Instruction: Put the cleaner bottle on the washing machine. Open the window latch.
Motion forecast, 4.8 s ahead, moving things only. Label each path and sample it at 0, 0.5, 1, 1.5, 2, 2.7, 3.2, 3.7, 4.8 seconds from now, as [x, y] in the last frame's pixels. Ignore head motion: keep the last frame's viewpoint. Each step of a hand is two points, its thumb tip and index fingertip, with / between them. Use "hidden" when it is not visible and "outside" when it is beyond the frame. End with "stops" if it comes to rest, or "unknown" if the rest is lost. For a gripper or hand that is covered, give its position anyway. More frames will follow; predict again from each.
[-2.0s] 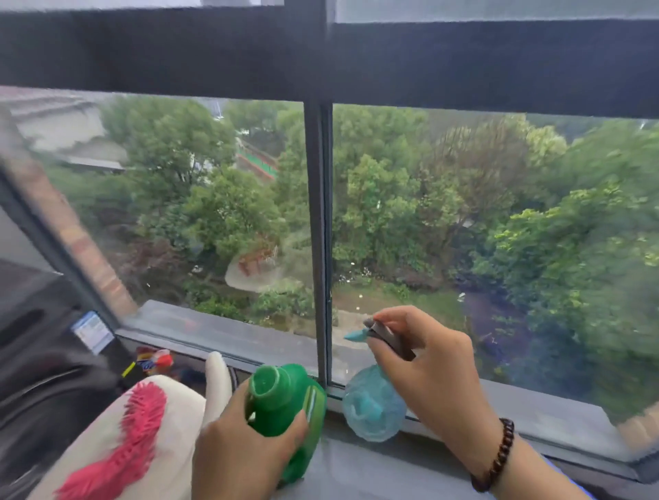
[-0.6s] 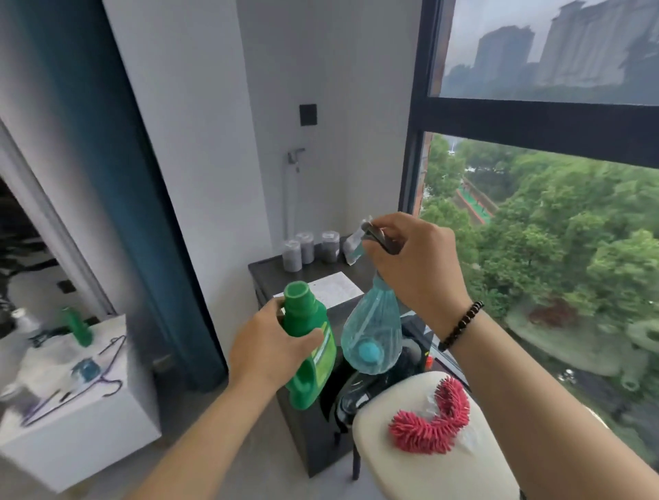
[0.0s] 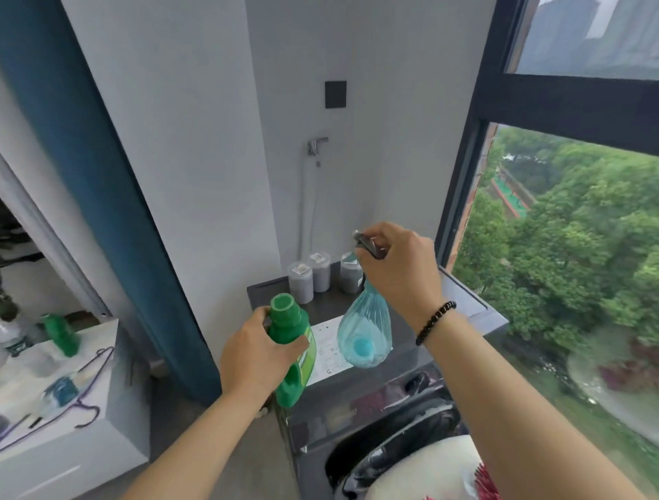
green cleaner bottle: [292, 350] [296, 337] [302, 344] [302, 344] [300, 342] [269, 381] [269, 381] hidden hidden
translucent blue spray bottle: [364, 320] [345, 317] [343, 321] [343, 322] [342, 316] [327, 346] [327, 346] hidden hidden
left hand: [307, 332]/[281, 310] [310, 322]/[287, 308] [315, 328]/[293, 313] [316, 320]/[291, 298] [309, 296]/[297, 279] [346, 301]/[348, 305] outside unknown
right hand: [362, 247]/[361, 237] [345, 264]/[344, 260] [340, 269]/[344, 261] [341, 276]/[344, 260] [344, 263]/[349, 244] [430, 317]/[423, 327] unknown

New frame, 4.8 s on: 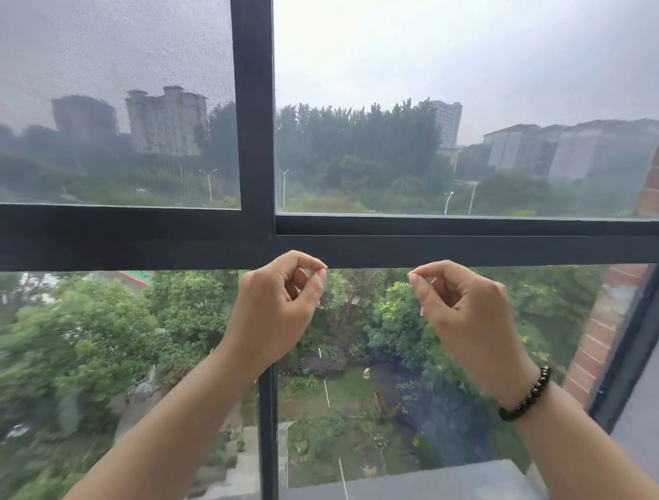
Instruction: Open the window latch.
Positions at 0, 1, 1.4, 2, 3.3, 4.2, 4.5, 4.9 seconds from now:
left hand: [322, 274]/[325, 277] [286, 130]/[288, 130] [274, 66]/[277, 71] outside outside outside unknown
right hand: [412, 279]/[410, 287] [338, 137]/[336, 139] [327, 85]/[325, 89] outside outside outside unknown

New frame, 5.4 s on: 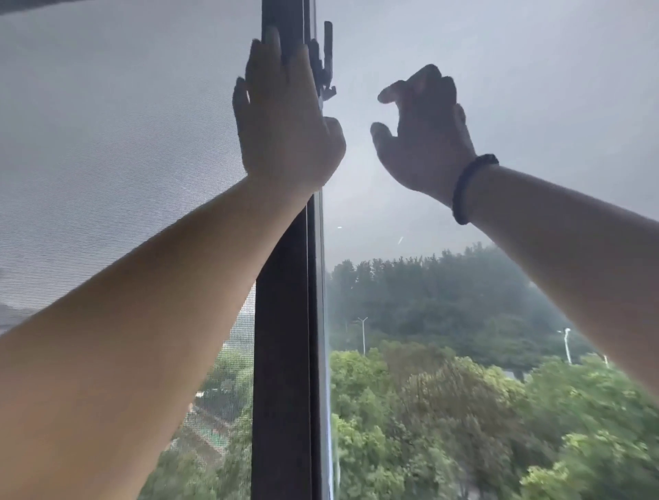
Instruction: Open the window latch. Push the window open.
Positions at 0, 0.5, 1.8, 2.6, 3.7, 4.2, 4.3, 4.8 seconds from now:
dark-framed sliding window pane: [489, 258] [489, 258] outside outside [604, 266] [577, 270] [571, 270] [555, 283]
left hand: [318, 114]/[295, 44] [473, 216]/[465, 146] outside outside outside/[577, 229] [629, 316]/[554, 208] [625, 317]/[546, 206] [543, 329]/[477, 211]
right hand: [381, 120]/[386, 97] [524, 200]/[530, 137] outside outside outside [632, 388]/[595, 239] [611, 388]/[577, 240] [529, 396]/[501, 249]

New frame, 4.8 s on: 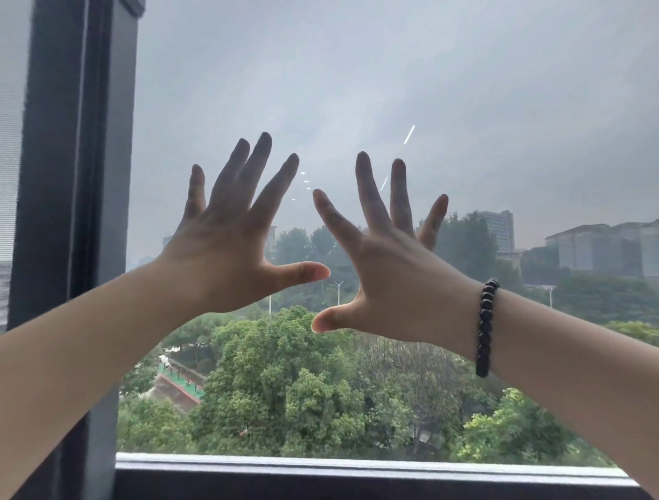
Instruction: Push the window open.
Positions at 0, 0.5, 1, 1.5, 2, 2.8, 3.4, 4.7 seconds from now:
dark-framed sliding window pane: [386, 232] [390, 238] [411, 235] [400, 247] [372, 251] [304, 252] [268, 250] [184, 239]
left hand: [329, 271]/[292, 145] [333, 260]/[270, 130] [495, 275]/[448, 125] [481, 307]/[468, 170] [410, 309]/[397, 177] [273, 300]/[265, 201] [336, 333]/[336, 225] [153, 218]/[239, 210]
right hand: [309, 335]/[313, 189] [531, 370]/[513, 196] [547, 377]/[528, 205] [467, 368]/[482, 206] [571, 244]/outside [529, 270]/[536, 224] [412, 270]/[435, 224] [246, 272]/[223, 279]

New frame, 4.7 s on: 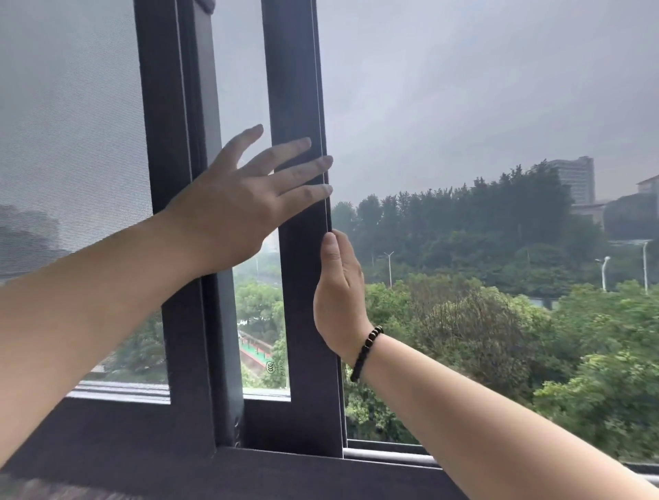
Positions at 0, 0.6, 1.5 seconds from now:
dark-framed sliding window pane: [273, 211] [244, 231] [245, 244]
left hand: [249, 195]/[317, 181] [242, 249]/[267, 196] [233, 235]/[234, 207]
right hand: [328, 236]/[307, 245] [269, 239]/[253, 254] [244, 257]/[225, 265]

